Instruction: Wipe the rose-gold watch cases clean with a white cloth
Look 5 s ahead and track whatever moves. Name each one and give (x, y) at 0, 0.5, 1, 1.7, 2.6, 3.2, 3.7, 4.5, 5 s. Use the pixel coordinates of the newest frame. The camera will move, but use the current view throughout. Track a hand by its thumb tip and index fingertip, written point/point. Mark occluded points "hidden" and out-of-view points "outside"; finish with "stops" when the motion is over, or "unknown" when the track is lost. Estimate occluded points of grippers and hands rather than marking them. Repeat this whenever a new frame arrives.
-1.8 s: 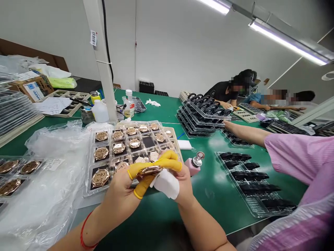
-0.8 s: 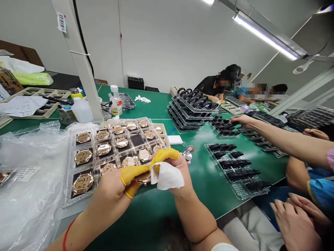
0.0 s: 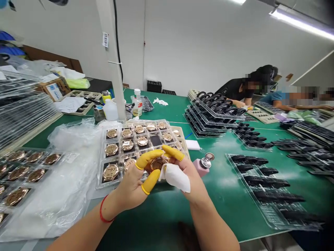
white cloth: (176, 177) (178, 174) (165, 179) (168, 179) (164, 176) (176, 187) (230, 162) (211, 150) (202, 148)
rose-gold watch case: (158, 165) (161, 165) (158, 161) (156, 158) (155, 169) (155, 174) hidden hidden hidden
rose-gold watch case: (168, 137) (168, 137) (168, 137) (168, 137) (168, 137) (168, 137) (168, 137) (169, 136) (173, 143)
left hand: (156, 172)/(162, 156) (156, 165)/(161, 157) (156, 160)/(153, 151) (152, 153)/(151, 149) (160, 175)/(165, 161) (160, 188)/(160, 164) unknown
right hand: (165, 165)/(158, 149) (168, 163)/(161, 162) (153, 169)/(163, 154) (230, 160)/(225, 157) (212, 185)/(211, 159) (183, 152)/(177, 149) (224, 149)/(212, 142) (205, 140)/(204, 136) (196, 143)/(195, 139)

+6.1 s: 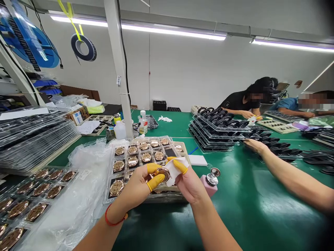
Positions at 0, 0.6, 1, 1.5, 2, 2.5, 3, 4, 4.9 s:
white cloth: (176, 169) (177, 186) (185, 187) (194, 182) (180, 187) (179, 197) (188, 213) (180, 197) (176, 201)
rose-gold watch case: (160, 176) (165, 181) (173, 188) (166, 181) (170, 185) (167, 187) (168, 204) (162, 185) (159, 190)
left hand: (168, 175)/(169, 177) (168, 186)/(169, 186) (173, 190)/(173, 189) (168, 185)/(172, 182) (164, 184)/(171, 183) (163, 186)/(171, 181) (164, 198)/(173, 200) (167, 188)/(170, 180) (161, 186)/(166, 181)
right hand: (173, 160)/(168, 157) (165, 181)/(162, 170) (177, 178)/(174, 177) (184, 170)/(180, 166) (176, 179)/(168, 175) (163, 199)/(164, 181) (169, 218)/(164, 198) (170, 189)/(163, 182) (160, 196)/(162, 194)

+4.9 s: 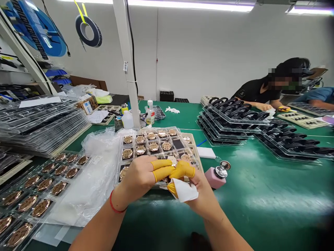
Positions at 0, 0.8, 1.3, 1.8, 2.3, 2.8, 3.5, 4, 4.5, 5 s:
white cloth: (185, 190) (193, 200) (194, 173) (189, 174) (182, 171) (197, 175) (187, 168) (199, 158) (183, 172) (191, 171)
rose-gold watch case: (168, 178) (169, 190) (171, 161) (175, 167) (172, 163) (174, 167) (175, 171) (174, 165) (167, 162) (174, 166)
left hand: (169, 175)/(174, 171) (169, 184)/(177, 183) (176, 163)/(175, 157) (177, 172)/(183, 158) (173, 164)/(175, 155) (175, 166)/(176, 156) (184, 178)/(181, 161) (178, 166)/(177, 152) (169, 163)/(169, 155) (174, 168)/(179, 164)
right hand: (168, 184)/(171, 183) (175, 195)/(172, 185) (188, 162)/(185, 160) (175, 166)/(175, 165) (176, 161)/(170, 159) (183, 165)/(183, 161) (177, 165)/(182, 171) (192, 149)/(192, 150) (173, 165)/(171, 163) (179, 160)/(172, 161)

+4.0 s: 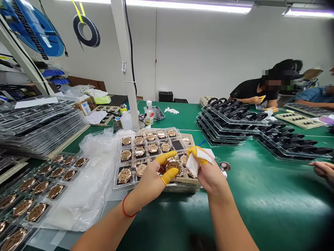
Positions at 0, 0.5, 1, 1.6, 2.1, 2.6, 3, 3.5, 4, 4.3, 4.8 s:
white cloth: (199, 160) (182, 175) (191, 173) (198, 183) (195, 202) (198, 204) (195, 182) (191, 196) (222, 177) (238, 167) (245, 170)
rose-gold watch case: (173, 167) (166, 164) (173, 168) (176, 174) (174, 188) (173, 187) (175, 171) (173, 180) (145, 138) (161, 130) (178, 143)
left hand: (177, 168)/(176, 153) (168, 165)/(168, 157) (173, 171)/(178, 166) (174, 173)/(179, 168) (170, 183)/(177, 183) (175, 182)/(175, 178) (175, 175)/(176, 178) (170, 177)/(176, 175) (144, 132)/(148, 140) (164, 127)/(165, 126) (179, 141)/(182, 143)
right hand: (192, 151)/(191, 152) (172, 168)/(171, 165) (179, 162)/(172, 163) (181, 174)/(179, 173) (174, 198)/(173, 190) (178, 190)/(175, 180) (186, 167)/(177, 175) (181, 181)/(174, 175) unknown

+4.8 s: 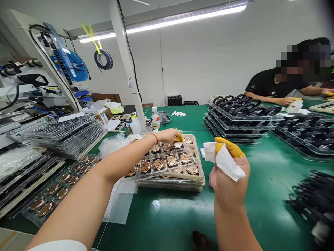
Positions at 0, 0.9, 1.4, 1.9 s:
white cloth: (223, 160) (187, 150) (226, 162) hidden
left hand: (179, 141)/(183, 143) (174, 135)/(173, 132) (175, 135)/(174, 132) (171, 132)/(170, 129)
right hand: (219, 146)/(217, 140) (182, 144)/(181, 144) (214, 151)/(214, 153) unknown

